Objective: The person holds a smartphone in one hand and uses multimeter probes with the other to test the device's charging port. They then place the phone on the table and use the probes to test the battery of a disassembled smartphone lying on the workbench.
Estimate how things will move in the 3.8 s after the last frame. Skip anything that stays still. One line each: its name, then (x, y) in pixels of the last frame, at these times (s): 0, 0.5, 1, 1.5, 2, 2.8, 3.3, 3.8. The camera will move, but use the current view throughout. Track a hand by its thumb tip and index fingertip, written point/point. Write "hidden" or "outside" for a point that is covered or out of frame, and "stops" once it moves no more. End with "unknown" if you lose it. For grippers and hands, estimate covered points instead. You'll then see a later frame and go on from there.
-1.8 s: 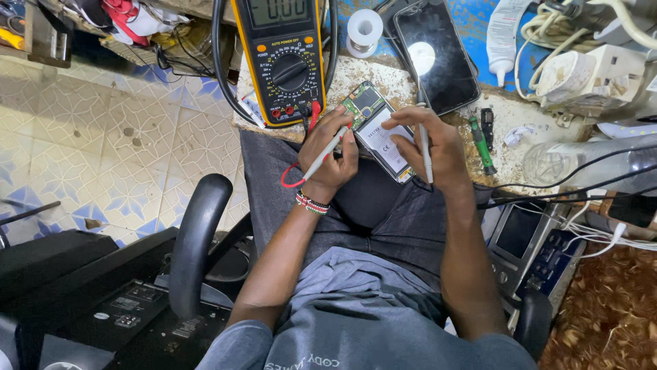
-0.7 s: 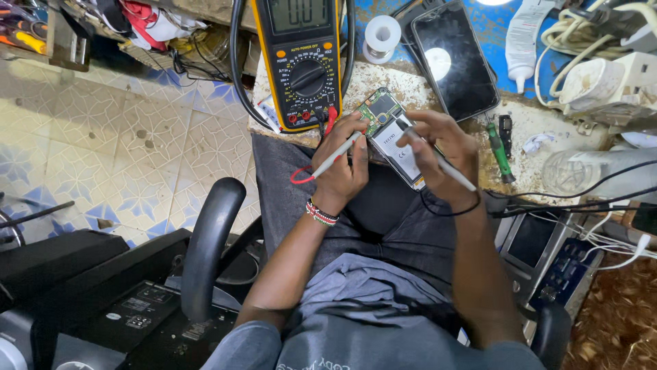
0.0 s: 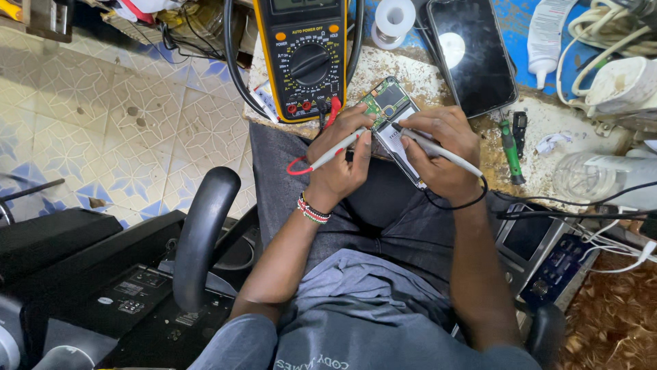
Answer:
grey multimeter probe with black lead: (440, 151) (438, 151) (439, 150) (436, 149) (435, 150) (435, 149) (454, 148) (449, 145)
right hand: (401, 139)/(399, 127) (401, 138)/(399, 127) (401, 139)/(399, 127) (399, 138)/(398, 125) (400, 138)/(397, 126) (399, 138)/(397, 126) (430, 125)/(428, 113) (423, 124)/(419, 115)

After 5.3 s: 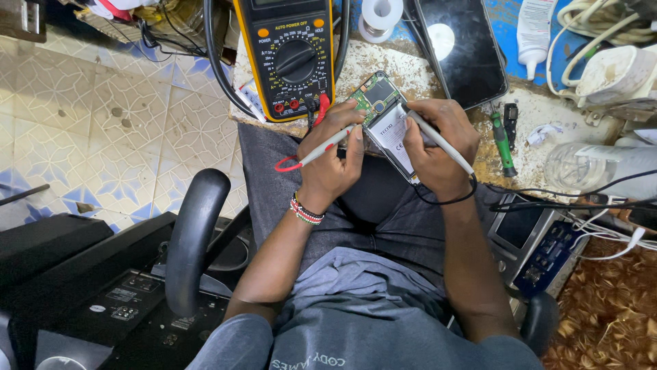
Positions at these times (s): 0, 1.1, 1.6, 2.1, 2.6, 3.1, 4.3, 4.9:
grey multimeter probe with black lead: (439, 140) (442, 140) (441, 141) (440, 140) (441, 140) (441, 140) (441, 140) (489, 142)
right hand: (412, 120)/(408, 109) (413, 118)/(410, 107) (413, 118)/(411, 108) (412, 117)/(411, 107) (413, 116)/(410, 105) (414, 117)/(411, 106) (414, 117)/(411, 106) (460, 118)/(461, 103)

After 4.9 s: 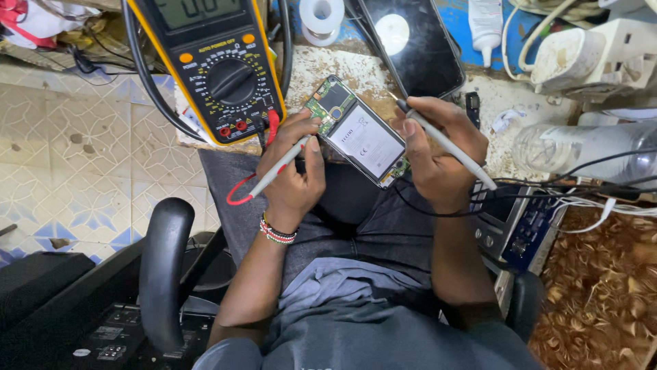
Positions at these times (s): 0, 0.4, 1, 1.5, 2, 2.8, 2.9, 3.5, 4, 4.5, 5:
grey multimeter probe with red lead: (279, 165) (280, 164) (265, 170) (265, 166) (262, 168) (330, 197) (332, 195) hidden hidden hidden hidden
grey multimeter probe with black lead: (448, 145) (452, 224) (339, 246) stops
disassembled smartphone with exposed battery: (358, 132) (358, 132) (358, 132) (358, 132) (358, 132) (356, 125) (354, 128) (386, 145) (496, 153) (501, 153) (413, 69)
black smartphone with glossy screen: (413, 43) (413, 43) (413, 43) (413, 43) (413, 43) (413, 43) (413, 43) (413, 43) (419, 33) (421, 41) (338, 148)
left hand: (315, 143)/(319, 134) (313, 143)/(318, 134) (307, 162)/(317, 151) (306, 161)/(317, 153) (309, 160)/(318, 155) (360, 227)/(362, 227) (366, 226)/(365, 226) (375, 222)/(371, 227) (444, 98)/(424, 122) (409, 104)/(411, 121) (326, 205)/(324, 215)
right hand: (415, 124)/(414, 108) (421, 214)/(418, 190) (349, 235)/(338, 229) (344, 230)/(334, 218) (392, 216)/(406, 197) (357, 178)/(387, 118) (355, 177)/(386, 120) (380, 206)/(420, 141) (464, 201)/(532, 166) (472, 202)/(526, 171) (389, 131)/(451, 79)

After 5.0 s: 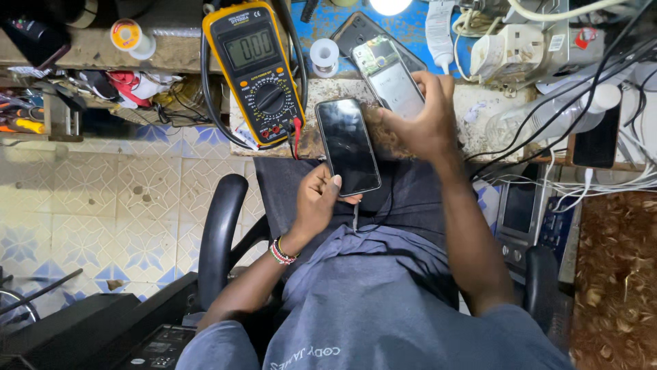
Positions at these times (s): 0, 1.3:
disassembled smartphone with exposed battery: (390, 79) (379, 46)
black smartphone with glossy screen: (347, 146) (355, 131)
left hand: (340, 182)/(339, 193) (356, 174)/(354, 174)
right hand: (379, 121)/(417, 82) (387, 183)/(391, 158)

